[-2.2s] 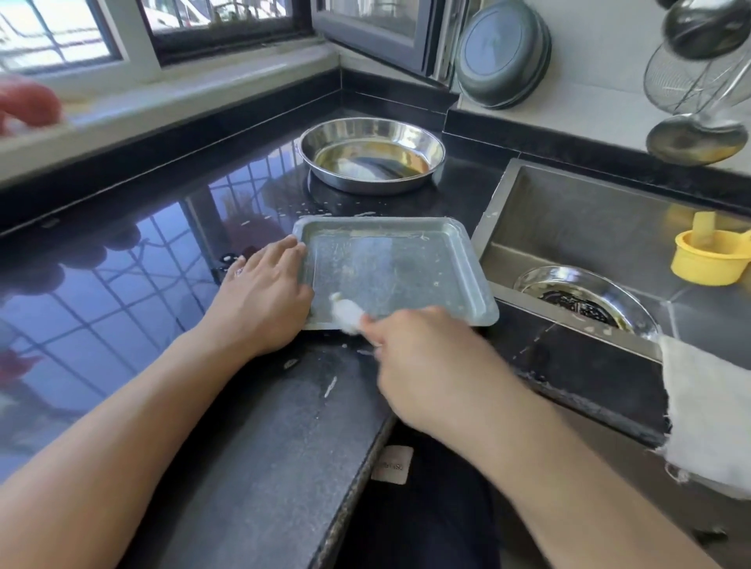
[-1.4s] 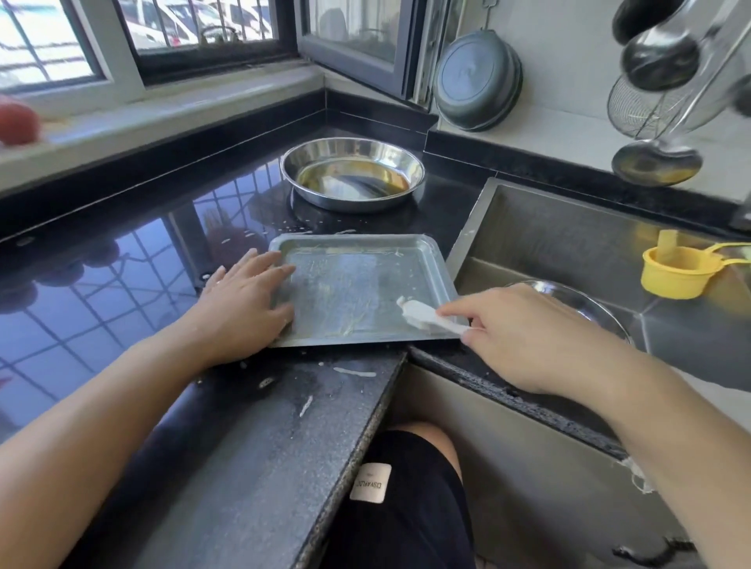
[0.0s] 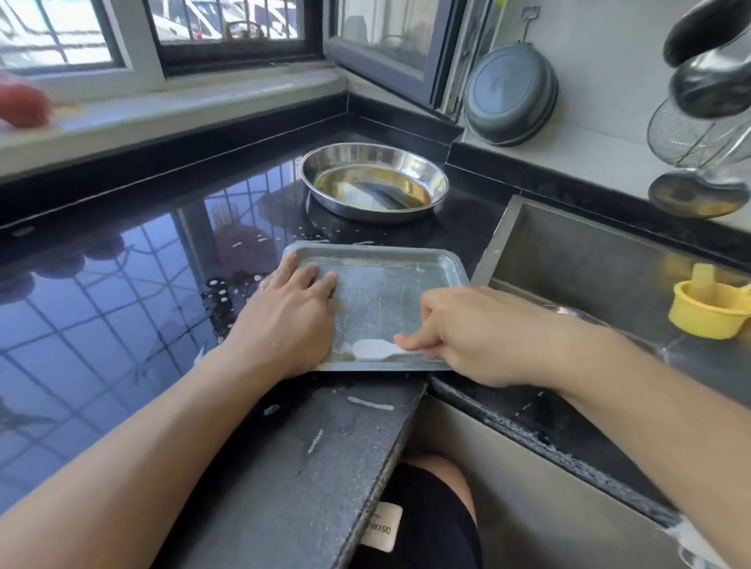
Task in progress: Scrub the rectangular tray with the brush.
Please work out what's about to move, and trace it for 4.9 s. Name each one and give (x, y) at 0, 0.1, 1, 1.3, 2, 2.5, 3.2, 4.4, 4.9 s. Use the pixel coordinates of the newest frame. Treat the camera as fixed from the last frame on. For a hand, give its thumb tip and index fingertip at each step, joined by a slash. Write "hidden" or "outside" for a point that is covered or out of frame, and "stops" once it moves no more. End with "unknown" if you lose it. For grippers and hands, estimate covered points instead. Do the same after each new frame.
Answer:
rectangular metal tray: (373, 305) (373, 305) (377, 328) stops
small white brush: (387, 350) (397, 348) (477, 314) (444, 282) (396, 270) (371, 279) (391, 260) (449, 297) (484, 315)
left hand: (330, 293)/(327, 273) (330, 291)/(330, 268) (371, 328)/(339, 322) (373, 321)/(346, 304) (374, 323)/(349, 281) (375, 323)/(349, 292) (376, 323)/(351, 297) stops
right hand: (407, 338)/(397, 341) (419, 338)/(407, 338) (509, 316)/(506, 331) (484, 298)/(463, 293) (425, 280)/(416, 275) (405, 282)/(394, 284) (413, 248)/(430, 251) (474, 300)/(479, 307) (513, 322)/(500, 328)

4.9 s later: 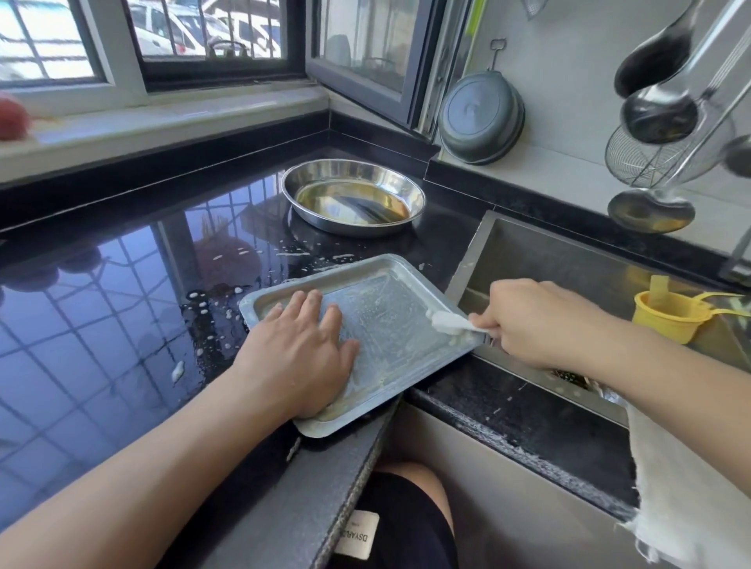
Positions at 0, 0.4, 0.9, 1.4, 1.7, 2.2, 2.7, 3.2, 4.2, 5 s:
small white brush: (458, 324) (487, 314) (410, 262) (417, 271) (419, 270) (492, 335) (501, 352) (482, 350) (391, 258) (284, 278)
left hand: (355, 333)/(330, 310) (354, 334)/(332, 309) (355, 334)/(333, 310) (356, 335)/(334, 312) (356, 336)/(335, 312) (355, 333)/(334, 305) (356, 333)/(336, 307) (350, 330)/(329, 322) (347, 328)/(332, 310) (251, 333)/(236, 328)
right hand: (484, 330)/(472, 336) (514, 317)/(528, 329) (435, 263)/(430, 264) (445, 259)/(438, 264) (443, 257)/(425, 258) (517, 342)/(488, 334) (532, 369)/(503, 349) (512, 363)/(483, 352) (417, 271)/(408, 263) (316, 288)/(303, 291)

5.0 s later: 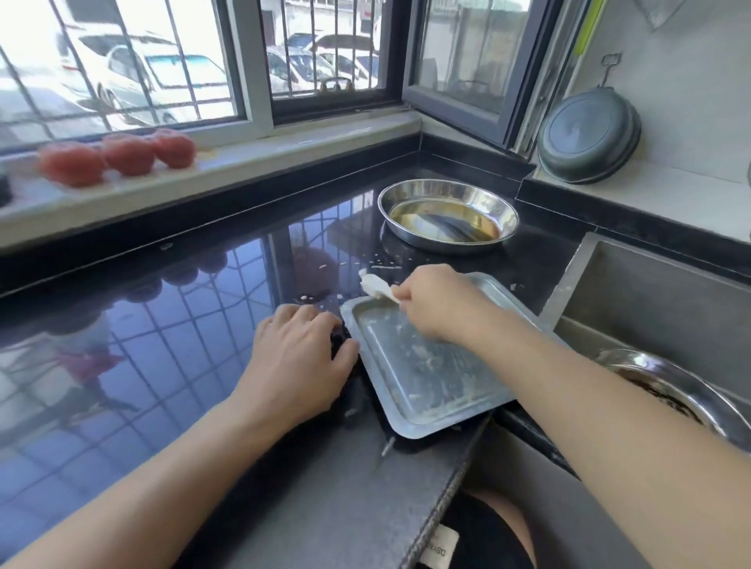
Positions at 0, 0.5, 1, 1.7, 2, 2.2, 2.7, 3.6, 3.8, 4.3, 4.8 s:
rectangular metal tray: (446, 348) (446, 348) (446, 348) (446, 348) (446, 348) (446, 348) (446, 348) (446, 348) (446, 348) (460, 346) (532, 319)
small white brush: (381, 289) (396, 344) (421, 429) (406, 389) (396, 359) (430, 409) (507, 391) (454, 301) (384, 328) (513, 340) (714, 308)
left hand: (352, 335)/(337, 331) (364, 341)/(347, 327) (370, 344)/(367, 314) (337, 333)/(342, 302) (319, 341)/(339, 292) (320, 343)/(340, 295) (348, 344)/(361, 316) (347, 339)/(358, 309) (346, 340)/(348, 302) (348, 337)/(353, 304) (426, 276)/(422, 231)
right hand: (410, 300)/(396, 302) (416, 347)/(402, 343) (452, 420)/(426, 409) (429, 389)/(408, 378) (419, 369)/(402, 358) (459, 413)/(436, 404) (530, 407)/(497, 383) (486, 310)/(474, 307) (421, 333)/(418, 343) (568, 347)/(531, 349) (745, 341)/(720, 319)

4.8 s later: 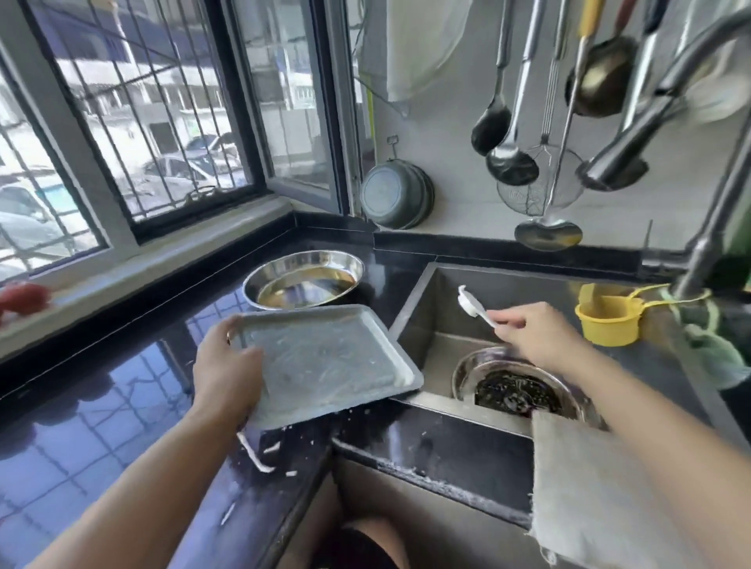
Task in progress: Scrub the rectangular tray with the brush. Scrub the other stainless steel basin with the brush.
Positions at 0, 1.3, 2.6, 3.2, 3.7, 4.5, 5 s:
rectangular metal tray: (319, 363) (519, 388) (514, 394) stops
small white brush: (476, 307) (560, 320) (413, 293) (541, 293) (623, 300) (637, 234) (626, 237)
shallow round stainless steel basin: (304, 282) (304, 282) (305, 284) (353, 271) (500, 319) (512, 346) (536, 347)
left hand: (248, 350)/(242, 313) (475, 369)/(470, 369) (263, 308)/(270, 302) (310, 272)/(310, 281) (466, 277)/(478, 268) (505, 285)/(516, 270) (515, 282)/(527, 278)
right hand: (499, 325)/(484, 314) (573, 338)/(561, 333) (437, 310)/(417, 305) (562, 322)/(542, 310) (637, 331)/(627, 312) (646, 258)/(655, 263) (651, 266)/(657, 263)

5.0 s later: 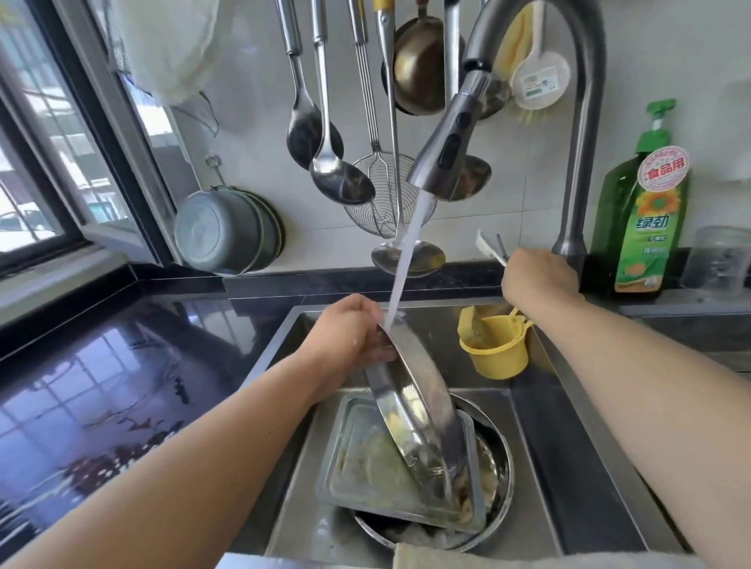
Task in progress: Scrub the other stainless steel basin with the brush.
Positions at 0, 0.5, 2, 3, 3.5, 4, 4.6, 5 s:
small white brush: (490, 249) (464, 284) (323, 405) (354, 376) (335, 406) (344, 409) (340, 406) (342, 394)
shallow round stainless steel basin: (415, 405) (357, 429) (361, 436) (357, 425) (363, 438) (369, 424) (363, 420) (361, 414)
left hand: (369, 329)/(382, 322) (336, 368)/(347, 351) (360, 434)/(365, 367) (337, 421)/(352, 377) (361, 436)/(368, 408) (328, 388)/(367, 388) (317, 380)/(359, 384) (292, 365)/(336, 361)
right hand: (521, 279)/(527, 274) (489, 300)/(489, 316) (344, 420)/(346, 434) (387, 379)/(350, 354) (370, 417)/(333, 380) (375, 425)/(340, 385) (370, 428)/(337, 390) (373, 413)/(341, 375)

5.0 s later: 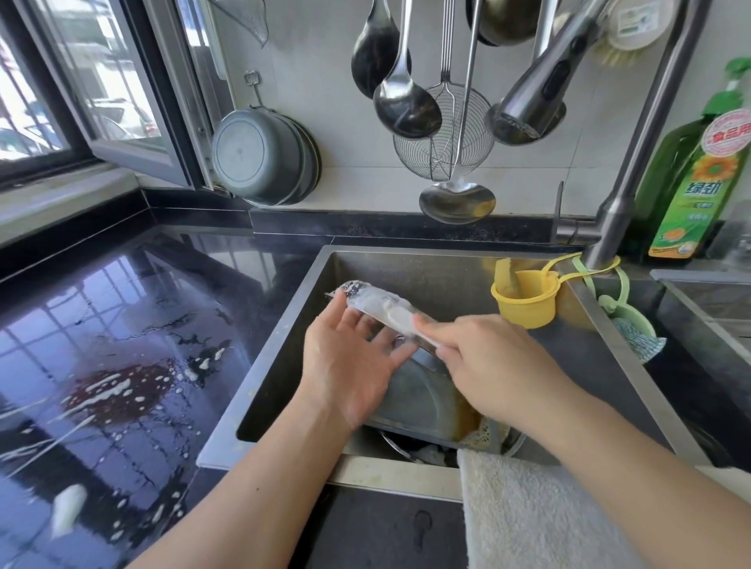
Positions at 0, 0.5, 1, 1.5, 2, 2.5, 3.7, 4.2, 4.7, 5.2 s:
small white brush: (405, 321) (428, 347) (413, 327) (416, 311) (406, 320) (407, 330) (429, 331) (430, 331) (514, 275) (432, 322)
shallow round stainless steel basin: (417, 343) (423, 346) (422, 348) (414, 363) (414, 364) (428, 355) (431, 351) (427, 346) (476, 357) (442, 349)
left hand: (353, 292)/(390, 293) (365, 286)/(410, 299) (361, 289)/(404, 302) (372, 304)/(403, 309) (376, 317)/(403, 315) (373, 289)/(415, 307) (385, 305)/(421, 316) (397, 316)/(429, 321) (449, 383)/(479, 354) (443, 358)/(444, 329)
right hand: (435, 341)/(404, 304) (457, 348)/(420, 321) (446, 338)/(407, 312) (449, 321)/(421, 290) (445, 323)/(405, 303) (440, 334)/(407, 327) (452, 337)/(453, 341) (454, 335)/(447, 331) (538, 296)/(516, 280) (455, 344)/(437, 315)

